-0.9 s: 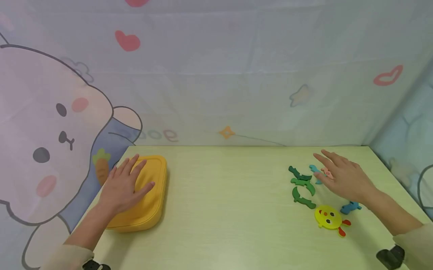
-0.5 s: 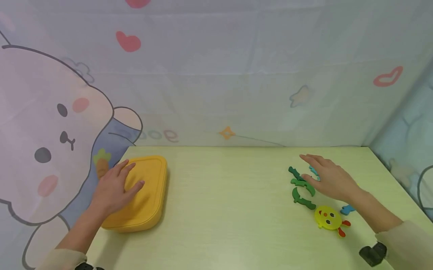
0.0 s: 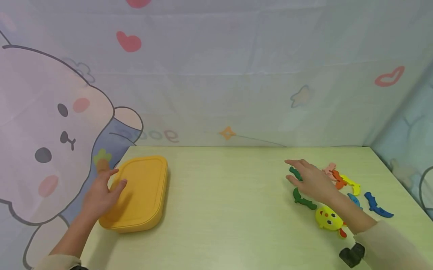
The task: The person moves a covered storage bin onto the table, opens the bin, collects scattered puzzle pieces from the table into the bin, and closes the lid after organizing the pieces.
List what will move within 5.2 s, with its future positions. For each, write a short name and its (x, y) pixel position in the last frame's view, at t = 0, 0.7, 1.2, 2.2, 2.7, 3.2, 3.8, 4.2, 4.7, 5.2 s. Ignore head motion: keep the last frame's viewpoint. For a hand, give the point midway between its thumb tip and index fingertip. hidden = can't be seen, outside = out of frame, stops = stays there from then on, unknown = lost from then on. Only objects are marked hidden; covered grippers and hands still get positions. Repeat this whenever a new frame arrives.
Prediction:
yellow plastic storage bin: (137, 200) (137, 200) (137, 199) (148, 200) (158, 200) (170, 199) (187, 200) (194, 198) (204, 197) (213, 195)
yellow plastic lid: (135, 192) (135, 192) (135, 192) (146, 192) (157, 192) (168, 191) (186, 192) (194, 191) (204, 189) (214, 187)
left hand: (127, 173) (113, 182) (115, 188) (125, 188) (136, 188) (147, 188) (163, 188) (170, 187) (181, 186) (190, 183)
right hand: (280, 168) (265, 174) (256, 177) (244, 181) (234, 182) (226, 186) (218, 185) (220, 185) (226, 185) (234, 183)

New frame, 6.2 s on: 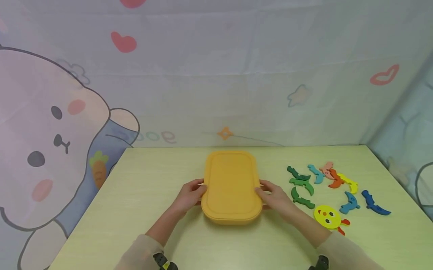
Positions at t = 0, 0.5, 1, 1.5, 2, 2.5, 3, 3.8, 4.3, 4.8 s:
yellow plastic storage bin: (231, 192) (239, 191) (243, 191) stops
yellow plastic lid: (231, 184) (239, 183) (243, 183) stops
left hand: (207, 181) (214, 179) (217, 180) (218, 179) (214, 177) (215, 185) (223, 194) (227, 203) stops
right hand: (251, 181) (259, 181) (263, 181) (265, 180) (268, 178) (267, 181) (261, 191) (255, 206) stops

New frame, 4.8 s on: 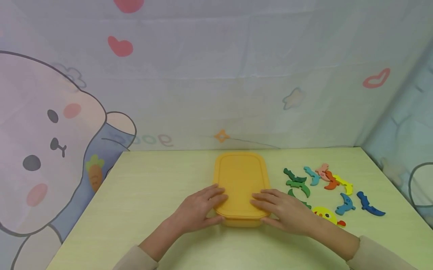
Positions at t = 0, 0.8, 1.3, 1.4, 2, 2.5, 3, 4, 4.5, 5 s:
left hand: (224, 203) (220, 196) (213, 178) stops
right hand: (252, 207) (250, 201) (250, 201) (250, 201) (251, 202) (251, 202) (250, 201) (260, 180) (264, 170) (264, 171)

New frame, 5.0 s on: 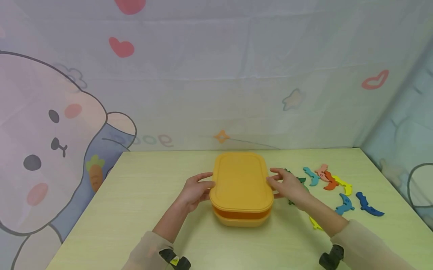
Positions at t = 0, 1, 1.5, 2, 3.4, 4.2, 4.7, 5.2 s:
yellow plastic lid: (241, 181) (241, 181) (238, 179) (229, 177) (196, 182) (176, 186) (169, 192) (165, 199)
left hand: (213, 176) (213, 176) (210, 174) (202, 174) (170, 179) (152, 185) (146, 191) (142, 198)
right hand: (263, 171) (263, 173) (259, 170) (251, 170) (221, 172) (203, 176) (196, 182) (192, 190)

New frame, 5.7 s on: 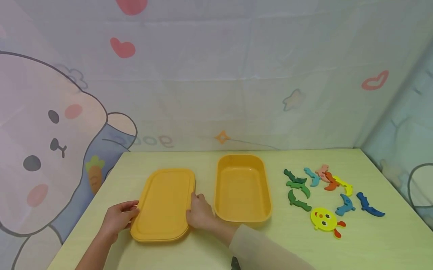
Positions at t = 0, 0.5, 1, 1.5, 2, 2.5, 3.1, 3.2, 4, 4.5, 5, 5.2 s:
left hand: (143, 202) (144, 204) (145, 206) (144, 203) (151, 195) (165, 191) (187, 187) (191, 186) (210, 185) (214, 185) stops
right hand: (191, 197) (191, 200) (192, 204) (184, 203) (179, 204) (180, 210) (197, 211) (201, 211) (230, 203) (243, 190) (261, 181) (267, 181)

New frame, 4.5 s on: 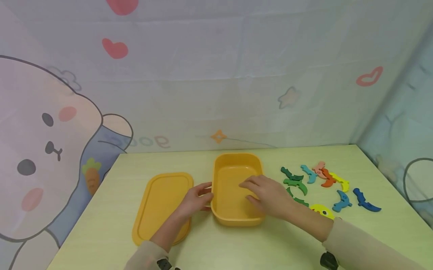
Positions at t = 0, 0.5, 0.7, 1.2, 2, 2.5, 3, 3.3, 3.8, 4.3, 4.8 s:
green curved puzzle piece: (297, 200) (297, 200) (297, 200) (297, 200) (289, 197) (288, 197) (287, 196) (286, 195) (284, 187) (277, 178) (267, 174)
right hand: (241, 189) (258, 179) (264, 180) (275, 187) (278, 193) (278, 192) (278, 192) (279, 192) (276, 185) (269, 175) (260, 172)

